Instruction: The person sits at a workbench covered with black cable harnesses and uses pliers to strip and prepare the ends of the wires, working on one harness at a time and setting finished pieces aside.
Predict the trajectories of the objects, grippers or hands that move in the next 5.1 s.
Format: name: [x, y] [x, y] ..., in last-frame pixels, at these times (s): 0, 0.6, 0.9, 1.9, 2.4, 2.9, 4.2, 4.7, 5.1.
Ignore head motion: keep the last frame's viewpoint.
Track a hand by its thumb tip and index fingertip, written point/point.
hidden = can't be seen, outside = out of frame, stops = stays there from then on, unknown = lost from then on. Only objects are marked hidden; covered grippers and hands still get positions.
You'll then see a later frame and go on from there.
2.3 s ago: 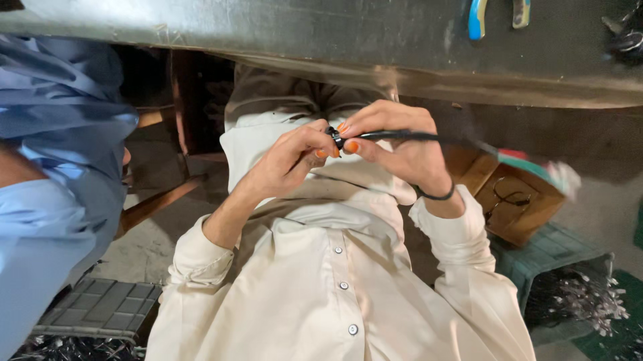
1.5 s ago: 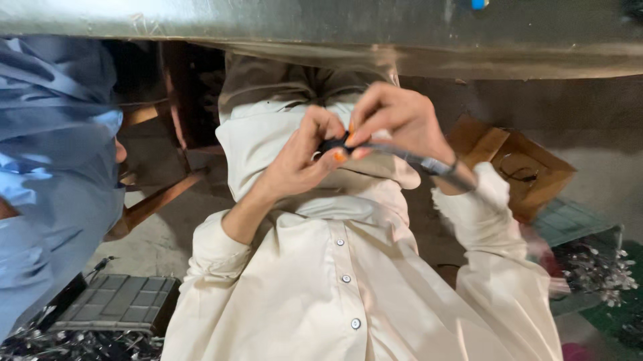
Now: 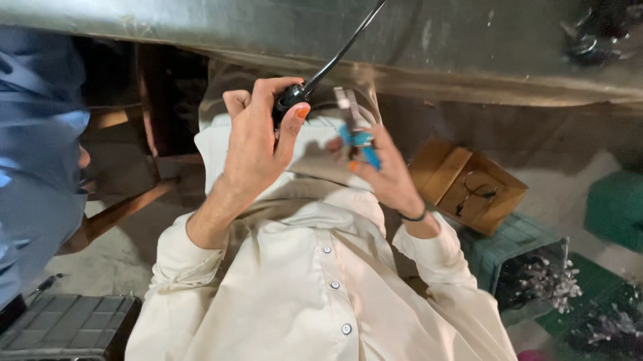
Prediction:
blue-handled needle-nose pliers: [357, 135] [327, 121] [321, 131] [323, 141] [332, 137] [317, 138] outside outside outside
black key-switch cable harness: [332, 62] [353, 86] [327, 75] [344, 86] [366, 110] [329, 81] hidden hidden hidden
black key-switch cable harness: hidden hidden hidden hidden hidden hidden outside [384, 85] [386, 82]
left hand: [306, 109]/[295, 84] [307, 135]/[298, 113] [305, 121]/[285, 101] [310, 134]/[296, 112] [316, 164]/[302, 141] [306, 128]/[290, 109] outside [367, 123]/[369, 95] [308, 129]/[326, 117]
right hand: [356, 159]/[356, 137] [330, 126]/[330, 104] [324, 140]/[326, 118] [324, 141]/[328, 122] [323, 121]/[341, 122] [328, 149]/[329, 123] outside [432, 37]/[428, 23] [464, 63]/[457, 60]

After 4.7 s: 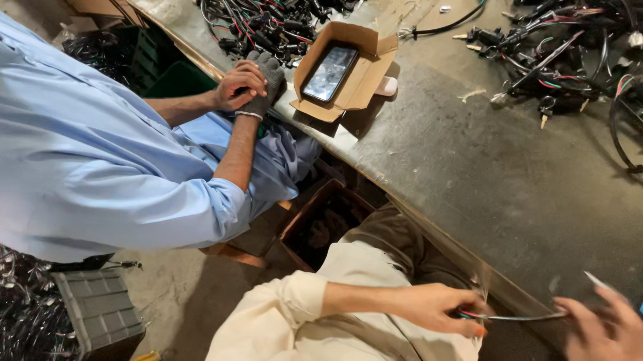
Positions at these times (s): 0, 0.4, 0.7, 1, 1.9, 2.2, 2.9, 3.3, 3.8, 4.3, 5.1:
black key-switch cable harness: [512, 318] [513, 317] [459, 263] [432, 243] [448, 239] [474, 278] outside outside outside [538, 316] [519, 332]
left hand: [484, 336]/[492, 317] [435, 302]/[453, 305] [450, 229]/[457, 225] [450, 294]/[449, 289] [452, 291]/[477, 290] [436, 225]/[464, 209] [457, 336]/[472, 337] [451, 328]/[457, 309] [442, 322]/[446, 303] [460, 299]/[476, 294] [442, 320]/[466, 293]
right hand: [569, 318]/[567, 303] [602, 358]/[595, 350] [483, 338]/[501, 333] [427, 353]/outside [464, 351]/outside outside [487, 344]/[489, 332] [479, 344]/[481, 326] [457, 342]/[467, 329] [469, 319]/[464, 306] [475, 324]/[487, 317]

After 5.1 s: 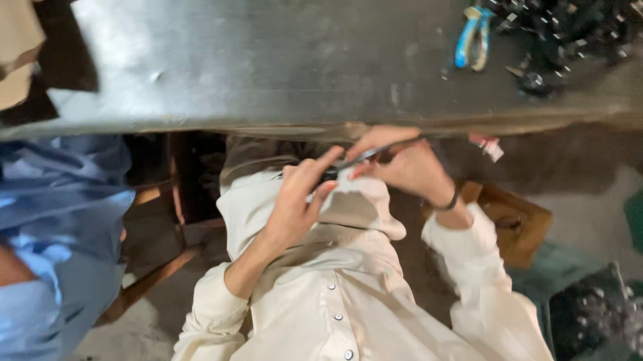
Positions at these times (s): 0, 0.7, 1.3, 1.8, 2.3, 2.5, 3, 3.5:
blue-handled needle-nose pliers: [475, 28] [458, 67] [330, 180] [339, 169] [336, 184] stops
black key-switch cable harness: [387, 148] [308, 93] [345, 124] [343, 130] [330, 132] [333, 133] [345, 134] [341, 130]
left hand: [335, 187]/[334, 152] [292, 165]/[277, 143] [304, 168]/[295, 155] [311, 177]/[297, 162] [304, 174]/[295, 159] [319, 177]/[301, 156] [315, 178]/[303, 160] [321, 180]/[302, 160]
right hand: [357, 169]/[361, 156] [456, 93]/[474, 92] [344, 198]/[335, 172] [336, 178]/[333, 156] [331, 189]/[333, 170] [334, 191]/[335, 175] [331, 191]/[331, 177] [331, 190]/[336, 175]

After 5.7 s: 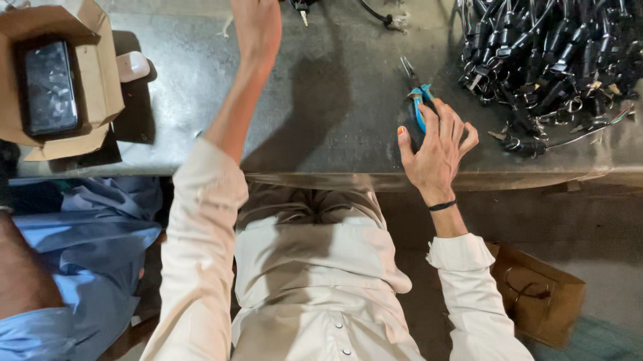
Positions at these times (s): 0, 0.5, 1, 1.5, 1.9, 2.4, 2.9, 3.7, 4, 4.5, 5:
black key-switch cable harness: hidden [315, 134] [287, 154] [291, 146] [307, 166] [352, 170] [377, 189] [382, 190] [391, 218] [398, 246] [382, 242]
left hand: outside [315, 168]/[323, 163] [296, 176]/[305, 177] [318, 207]/[327, 185] [273, 156]/[303, 142] [300, 181]/[288, 167] [332, 212]/[324, 200] [339, 227]/[337, 208] [331, 240]/[342, 240] [334, 235]/[329, 221] [325, 230]/[322, 217]
right hand: [402, 130]/[422, 106] [359, 199]/[355, 195] [316, 233]/[317, 227] [334, 226]/[334, 231] [349, 223]/[355, 224] [462, 185]/[429, 170] [364, 197]/[358, 196] [372, 196]/[366, 191] [373, 234]/[370, 221] [350, 240]/[345, 227] [343, 231]/[337, 223]

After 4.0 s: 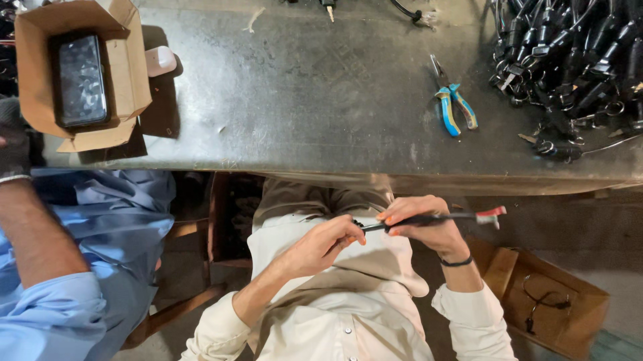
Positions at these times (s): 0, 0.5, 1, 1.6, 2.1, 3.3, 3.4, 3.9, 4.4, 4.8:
blue-handled needle-nose pliers: [450, 98] [450, 98] [450, 98] [450, 98] [450, 98] [364, 237] [360, 235] [368, 221] [359, 235] [364, 238]
black key-switch cable harness: [412, 221] [419, 249] [402, 244] [413, 172] [420, 192] [385, 183] [386, 186] [391, 188] [371, 189] [376, 189]
left hand: [349, 240]/[361, 241] [353, 235]/[348, 221] [344, 230]/[340, 216] [350, 208]/[369, 197] [360, 216]/[364, 188] [338, 213]/[333, 195] [338, 214]/[332, 198] [345, 232]/[335, 213] [341, 227]/[329, 212] [344, 227]/[334, 210]
right hand: [393, 236]/[390, 223] [370, 242]/[365, 228] [361, 232]/[357, 223] [363, 218]/[361, 214] [371, 212]/[372, 205] [364, 263]/[362, 240] [366, 257]/[365, 235] [366, 230]/[364, 208] [355, 243]/[360, 228] [359, 246]/[362, 230]

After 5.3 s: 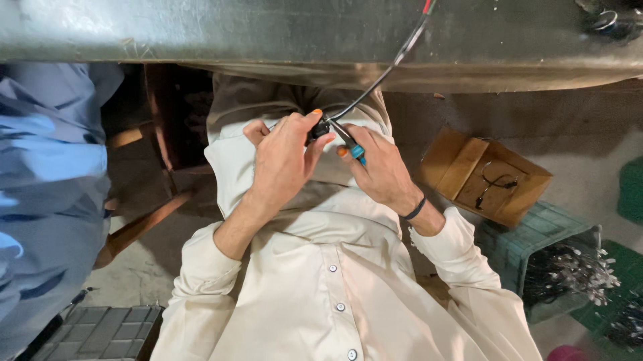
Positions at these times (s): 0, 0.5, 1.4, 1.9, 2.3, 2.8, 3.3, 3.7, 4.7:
blue-handled needle-nose pliers: [352, 146] [366, 152] outside stops
black key-switch cable harness: [374, 86] [399, 114] hidden hidden hidden hidden hidden hidden hidden
black key-switch cable harness: hidden hidden hidden hidden hidden outside outside [402, 79] [325, 78]
left hand: [332, 138]/[318, 115] [342, 177]/[326, 153] unknown
right hand: [344, 151]/[345, 128] [343, 134]/[356, 137] outside outside outside outside [447, 12]/outside [423, 62]/[409, 50] [397, 161]/[401, 134]

